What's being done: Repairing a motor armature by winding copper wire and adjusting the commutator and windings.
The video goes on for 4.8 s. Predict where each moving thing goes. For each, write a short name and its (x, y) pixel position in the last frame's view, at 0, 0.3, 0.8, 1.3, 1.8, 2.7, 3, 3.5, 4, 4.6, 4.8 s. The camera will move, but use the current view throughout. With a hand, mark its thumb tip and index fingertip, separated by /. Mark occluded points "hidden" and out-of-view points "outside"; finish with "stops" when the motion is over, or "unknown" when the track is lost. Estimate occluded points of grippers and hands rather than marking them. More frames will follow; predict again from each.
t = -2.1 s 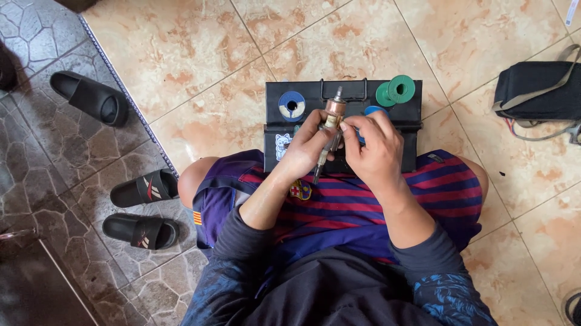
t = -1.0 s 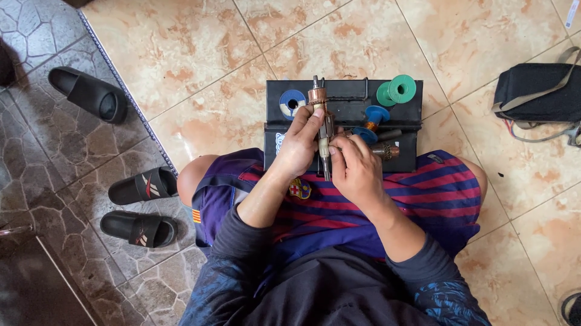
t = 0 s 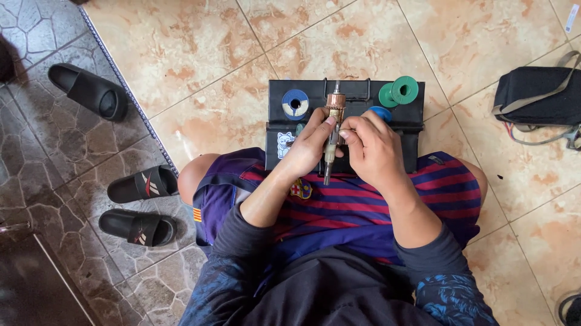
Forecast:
left hand: (332, 115)/(339, 116) (335, 120)/(341, 117) (330, 119)/(338, 117) (326, 116)/(334, 113) (326, 114)/(332, 112) (328, 112)/(334, 112) (332, 114)/(340, 116) (340, 113)/(346, 116) (338, 125)/(348, 118) (325, 112)/(335, 111) (320, 108)/(333, 107)
right hand: (342, 129)/(344, 131) (343, 124)/(346, 125) (346, 123)/(348, 123) (346, 129)/(346, 128) (346, 130)/(346, 129) (338, 142)/(338, 141) (342, 138)/(342, 141) (345, 132)/(347, 132) (346, 124)/(351, 121) (342, 131)/(345, 129) (339, 136)/(340, 134)

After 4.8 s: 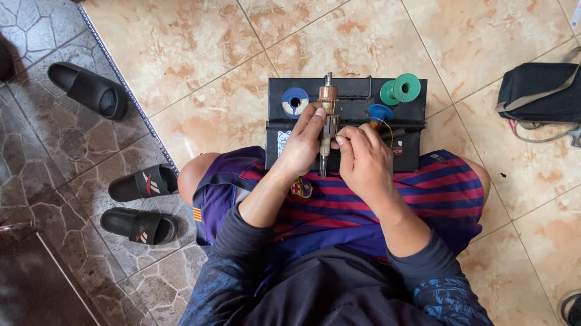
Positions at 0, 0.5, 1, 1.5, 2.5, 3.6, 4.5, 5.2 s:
motor armature with copper commutator: (327, 126) (328, 125) (334, 131) (335, 132) (327, 125) (337, 135) (330, 129) (328, 127)
blue spool of copper wire: (376, 120) (376, 120) (376, 120) (376, 120) (376, 120) (376, 120) (376, 120) (363, 124)
left hand: (319, 108)/(332, 107) (319, 109)/(330, 109) (331, 115)/(338, 116) (337, 119)/(341, 115) (318, 109)/(329, 109) (340, 124)/(343, 120) (326, 112)/(337, 113) (318, 111)/(328, 114)
right hand: (338, 137)/(339, 135) (331, 145)/(333, 143) (341, 138)/(342, 138) (343, 127)/(347, 126) (334, 144)/(336, 142) (345, 124)/(348, 124) (343, 128)/(346, 128) (335, 142)/(336, 141)

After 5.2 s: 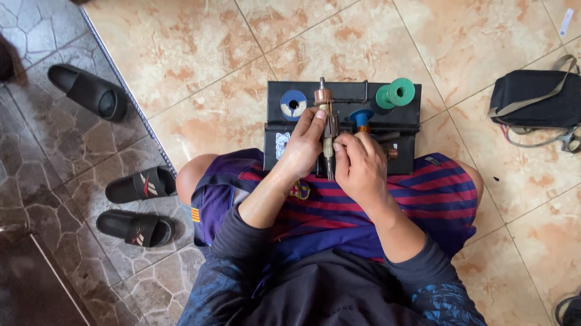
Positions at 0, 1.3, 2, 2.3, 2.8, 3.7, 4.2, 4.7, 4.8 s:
motor armature with copper commutator: (327, 128) (337, 138) (328, 133) (327, 128) (328, 129) (333, 131) (328, 126) (336, 131) (338, 131)
blue spool of copper wire: (363, 126) (374, 116) (374, 116) (362, 127) (367, 120) stops
left hand: (317, 112)/(328, 115) (340, 125)/(344, 126) (329, 117)/(337, 119) (319, 112)/(329, 114) (331, 114)/(331, 114) (332, 117)/(335, 115) (328, 113)/(330, 111) (332, 151)/(339, 112) (338, 152)/(342, 113)
right hand: (334, 143)/(335, 142) (344, 127)/(349, 125) (340, 136)/(343, 138) (337, 142)/(338, 143) (334, 145)/(336, 145) (342, 138)/(345, 142) (328, 153)/(329, 156) (342, 138)/(338, 144) (344, 136)/(339, 143)

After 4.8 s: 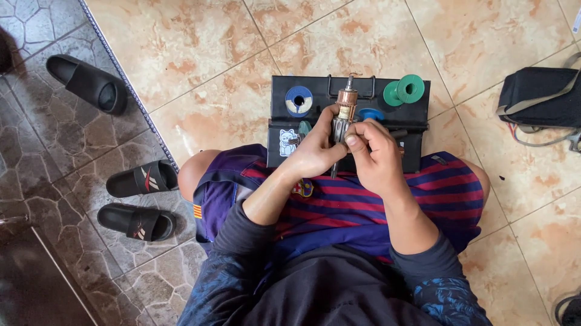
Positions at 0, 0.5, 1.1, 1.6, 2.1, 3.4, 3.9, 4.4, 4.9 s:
left hand: (341, 149)/(346, 109) (349, 147)/(348, 114) (348, 142)/(348, 120) (341, 130)/(345, 113) (340, 127)/(342, 111) (339, 124)/(341, 108) (338, 118)/(338, 104) (342, 118)/(336, 107) (353, 128)/(351, 118)
right hand: (348, 133)/(343, 140) (354, 128)/(351, 132) (352, 123)/(356, 123) (352, 124)/(355, 127) (350, 130)/(351, 131) (353, 131)/(354, 133) (351, 132)/(351, 134) (344, 136)/(343, 139) (354, 132)/(353, 132)

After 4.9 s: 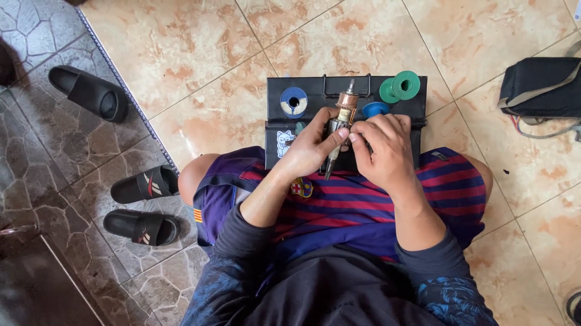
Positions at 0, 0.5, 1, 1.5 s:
left hand: (349, 128)/(347, 118) (348, 131)/(349, 120) (338, 122)/(343, 113) (336, 120)/(341, 111)
right hand: (350, 131)/(349, 131) (355, 120)/(356, 121) (355, 120)/(354, 124) (350, 125)/(350, 127)

